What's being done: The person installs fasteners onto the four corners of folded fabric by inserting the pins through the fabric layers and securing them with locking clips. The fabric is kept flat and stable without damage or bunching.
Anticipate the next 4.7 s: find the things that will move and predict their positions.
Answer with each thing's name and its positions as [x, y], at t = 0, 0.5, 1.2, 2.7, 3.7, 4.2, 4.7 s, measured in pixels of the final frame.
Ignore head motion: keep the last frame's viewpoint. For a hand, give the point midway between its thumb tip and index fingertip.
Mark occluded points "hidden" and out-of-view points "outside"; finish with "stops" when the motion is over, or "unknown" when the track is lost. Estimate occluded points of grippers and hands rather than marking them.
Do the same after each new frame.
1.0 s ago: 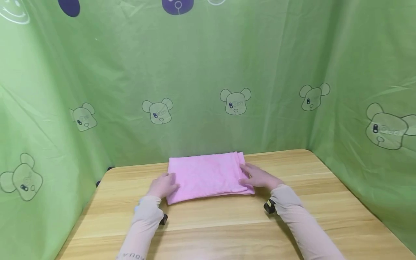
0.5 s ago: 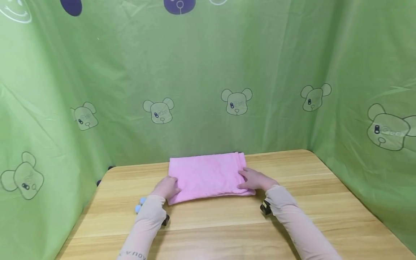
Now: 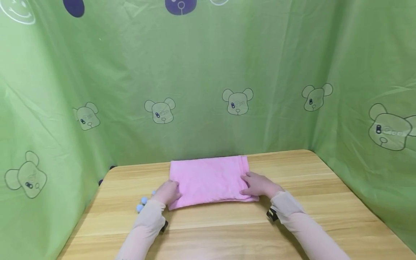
pink folded fabric: [211, 181] [212, 187] [214, 197] stops
blue-headed fastener pin: hidden hidden hidden [274, 205] [274, 205] [274, 205] [273, 196]
left hand: [191, 190] [190, 197] [189, 207] [203, 187] [247, 219] [247, 213] [245, 205]
right hand: [250, 183] [253, 189] [257, 200] [283, 187] [281, 206] [280, 206] [280, 196]

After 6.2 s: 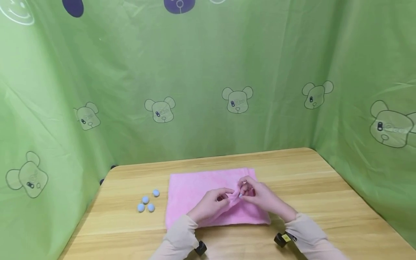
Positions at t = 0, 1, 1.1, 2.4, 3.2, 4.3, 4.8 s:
round blue locking cap: [156, 193] [156, 193] [156, 193] hidden [157, 193] [163, 180] [183, 172]
left hand: [244, 195] [249, 200] [249, 200] [185, 184] [169, 192] [177, 177] [195, 170]

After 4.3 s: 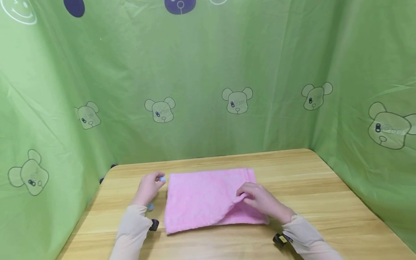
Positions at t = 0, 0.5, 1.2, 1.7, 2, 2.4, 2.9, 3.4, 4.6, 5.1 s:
round blue locking cap: [162, 179] [182, 171] [211, 172] [225, 180] [229, 184] [233, 186] [234, 186] [235, 186] [236, 189] [237, 190]
left hand: [176, 176] [195, 169] [224, 170] [236, 178] [238, 180] [243, 182] [243, 184] [244, 186] [245, 188] [249, 195]

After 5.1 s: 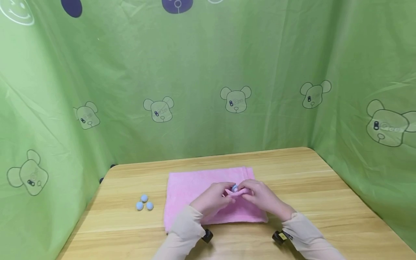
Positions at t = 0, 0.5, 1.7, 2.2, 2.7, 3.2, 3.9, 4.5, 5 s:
blue-headed fastener pin: hidden [235, 189] [204, 179] stops
blue-headed fastener pin: hidden hidden [274, 210] [274, 210] [274, 210] [275, 211] [274, 209] [268, 196] [251, 190]
left hand: [248, 193] [241, 184] [205, 179] [210, 177] [237, 196] [254, 216] [254, 210] [246, 189] [240, 182]
right hand: [247, 192] [250, 185] [284, 173] [282, 201] [282, 210] [283, 211] [280, 209] [274, 195] [259, 189]

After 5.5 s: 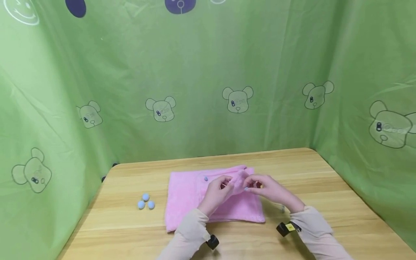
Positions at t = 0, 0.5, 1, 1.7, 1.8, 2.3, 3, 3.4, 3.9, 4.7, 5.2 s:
round blue locking cap: [151, 204] [151, 204] [151, 204] [151, 204] [151, 204] [151, 204] hidden hidden hidden [158, 194] [172, 179]
left hand: [243, 182] [248, 183] [251, 184] [252, 185] [252, 185] [248, 186] [197, 180] [177, 188] [167, 201] [171, 193] [187, 177]
right hand: [254, 188] [251, 181] [251, 176] [252, 183] [252, 183] [250, 183] stops

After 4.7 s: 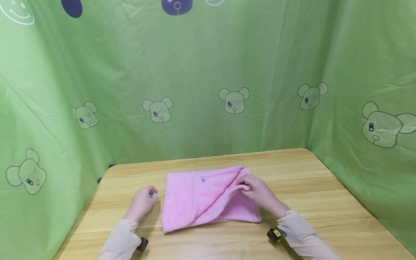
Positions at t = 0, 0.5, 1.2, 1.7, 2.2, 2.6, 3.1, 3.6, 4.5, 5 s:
round blue locking cap: [155, 195] [169, 179] [202, 168] [222, 172] [231, 178] [232, 178] [233, 178] [233, 179] [233, 182] [233, 183]
left hand: [168, 194] [184, 177] [213, 167] [233, 170] [242, 174] [243, 175] [243, 175] [243, 176] [243, 179] [244, 179]

